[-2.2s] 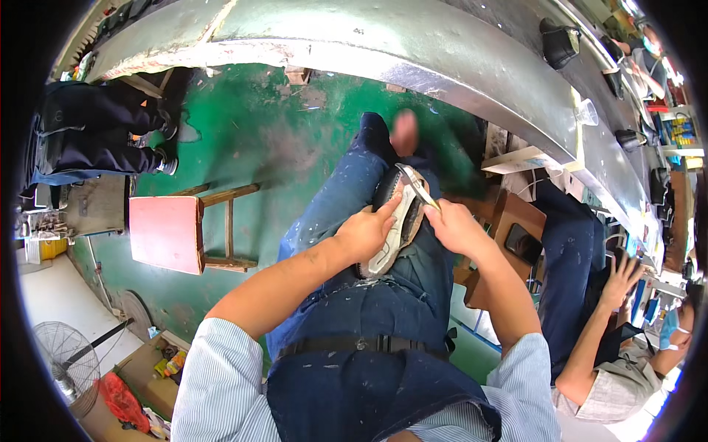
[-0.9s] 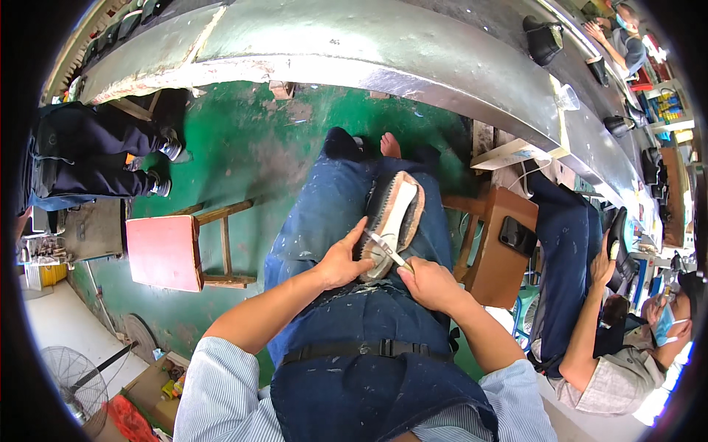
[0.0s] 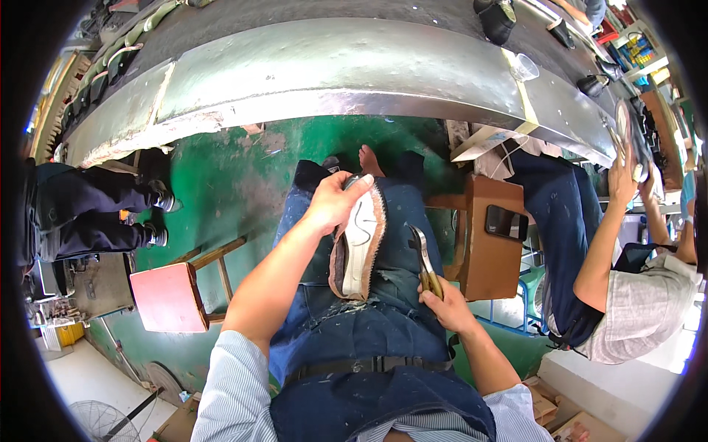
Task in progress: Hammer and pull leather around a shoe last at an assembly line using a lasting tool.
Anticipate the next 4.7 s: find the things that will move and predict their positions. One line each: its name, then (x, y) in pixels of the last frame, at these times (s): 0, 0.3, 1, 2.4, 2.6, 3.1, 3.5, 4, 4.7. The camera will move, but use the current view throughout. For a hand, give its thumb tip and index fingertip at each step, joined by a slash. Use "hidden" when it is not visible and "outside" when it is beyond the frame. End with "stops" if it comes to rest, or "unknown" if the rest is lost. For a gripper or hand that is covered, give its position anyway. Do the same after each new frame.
black leather boot on a last with rope loop: (357, 241) (384, 236) (391, 239) (378, 226) (381, 226) (380, 225) (383, 229) (381, 226) (362, 224)
metal lasting pliers: (426, 263) (425, 267) (407, 251) (405, 206) (389, 184) (383, 191) (390, 234) (382, 251) (414, 301)
left hand: (365, 174)/(364, 183) (367, 206)/(378, 209) (369, 230)/(370, 216) (373, 224)/(373, 196) (376, 223)/(379, 198) (378, 226)/(355, 198) (375, 244)/(352, 210) (375, 266)/(352, 218) (319, 198)/(352, 198)
right hand: (426, 287)/(420, 287) (427, 294)/(426, 287) (425, 274)/(432, 266) (418, 231)/(415, 236) (405, 204)/(414, 218) (405, 215)/(412, 225) (406, 252)/(415, 252) (401, 272)/(408, 268) (422, 282)/(423, 258)

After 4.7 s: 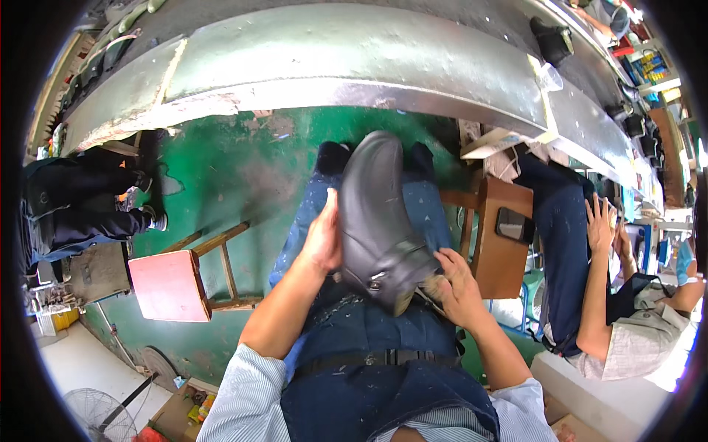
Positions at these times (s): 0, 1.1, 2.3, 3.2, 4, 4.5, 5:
black leather boot on a last with rope loop: (378, 221) (377, 235) (363, 223) (391, 231) (371, 237) (384, 230) (377, 231)
metal lasting pliers: (431, 302) hidden (408, 282) stops
left hand: (337, 192)/(370, 194) (356, 215)/(383, 219) (336, 190)/(370, 195) (362, 185)/(394, 196) (351, 186)/(374, 197) (352, 180)/(372, 191) (351, 189)/(375, 198)
right hand: (434, 281)/(436, 257) (402, 221)/(387, 205) (366, 190)/(352, 182) (405, 185)/(383, 190) (380, 210)/(376, 202) (419, 187)/(397, 177) (402, 200)/(376, 191)

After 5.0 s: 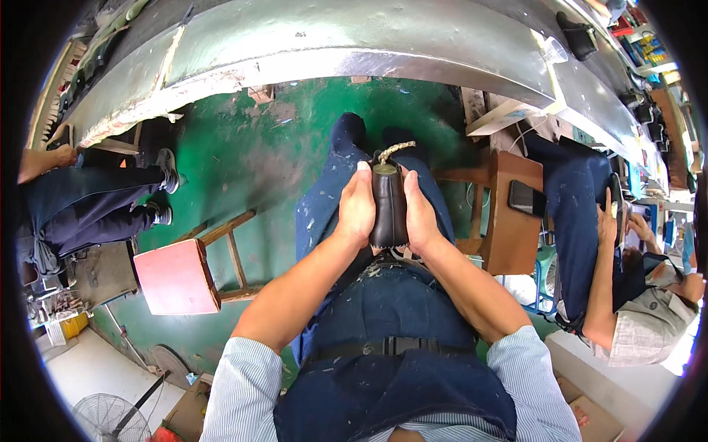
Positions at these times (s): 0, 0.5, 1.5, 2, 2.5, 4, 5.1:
black leather boot on a last with rope loop: (387, 207) (393, 209) outside stops
metal lasting pliers: (405, 259) (405, 259) (405, 259) (405, 259) (436, 238) (519, 229) (469, 82)
left hand: (359, 165)/(383, 174) (364, 169)/(388, 169) (336, 207)/(311, 186) (309, 191)/(302, 191) (285, 185)/(292, 185) (248, 263)/(247, 266) outside/(194, 5)
right hand: (412, 172)/(384, 166) (385, 239)/(407, 173) outside (457, 103)/(469, 90) (447, 254)/(443, 248) (510, 260)/(514, 247) (477, 92)/(479, 62)

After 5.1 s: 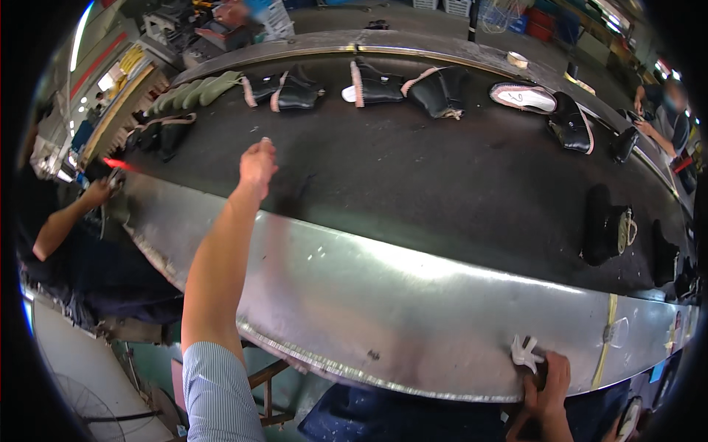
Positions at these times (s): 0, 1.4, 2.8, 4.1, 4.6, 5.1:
metal lasting pliers: (530, 362) outside outside outside outside outside
black leather boot on a last: (297, 93) outside outside outside outside outside
left hand: (268, 138)/(273, 145) outside outside outside outside/(389, 441) (455, 415)/(456, 414)
right hand: (530, 380)/(547, 354) outside outside outside outside outside/(454, 439)

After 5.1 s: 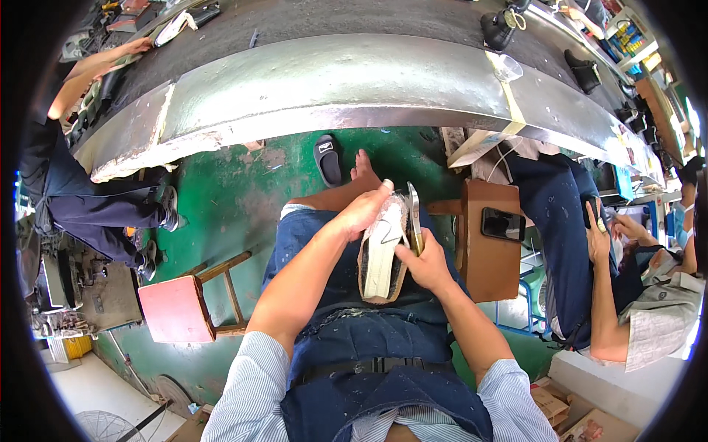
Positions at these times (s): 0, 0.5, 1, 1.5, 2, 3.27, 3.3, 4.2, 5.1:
metal lasting pliers: (415, 221) (435, 229) (415, 269) (412, 272) (418, 260) (398, 263) (400, 260) (404, 209) (394, 252)
left hand: (390, 189)/(397, 202) (383, 206)/(392, 228) (379, 220)/(379, 243) (379, 221)/(381, 243) (375, 226)/(378, 243) (378, 244)/(359, 219) (379, 245)/(359, 218) (376, 245)/(381, 221) (375, 270)/(359, 231)
right hand: (399, 250)/(411, 234) (427, 250)/(424, 242) (419, 283)/(410, 282) (414, 288)/(404, 287) (421, 284)/(421, 284) (397, 283)/(396, 276) (400, 283)/(398, 278) (409, 221)/(409, 235) (400, 264)/(412, 266)

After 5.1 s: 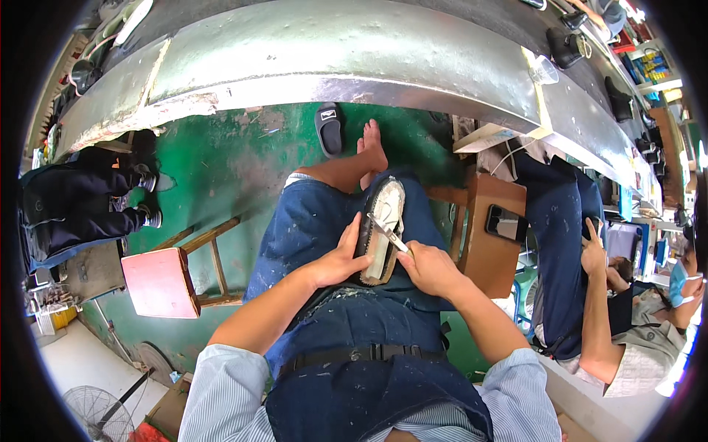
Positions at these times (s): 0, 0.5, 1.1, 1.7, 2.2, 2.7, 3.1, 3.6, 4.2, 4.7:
metal lasting pliers: (394, 239) (400, 246) (427, 237) (428, 210) (403, 255) (391, 252) (386, 259) (458, 293) (413, 287) (528, 212)
black leather boot on a last: (382, 230) (385, 227) (379, 221) (373, 235) (380, 235) (376, 242) (370, 235) (375, 254) (364, 268) (361, 268)
left hand: (373, 256)/(359, 211) (370, 259)/(359, 210) (381, 190)/(379, 189) (380, 264)/(358, 221) (384, 265)/(351, 224) (381, 269)/(350, 232) (345, 223)/(362, 227) (352, 286)/(355, 221) (353, 289)/(353, 245) (350, 286)/(350, 247)
right hand: (400, 253)/(411, 255) (397, 263)/(404, 259) (422, 248)/(417, 257) (419, 220)/(413, 213) (424, 273)/(420, 246) (404, 272)/(420, 276) (392, 281)/(402, 276) (461, 319)/(453, 313) (438, 315)/(436, 305) (551, 248)/(544, 243)

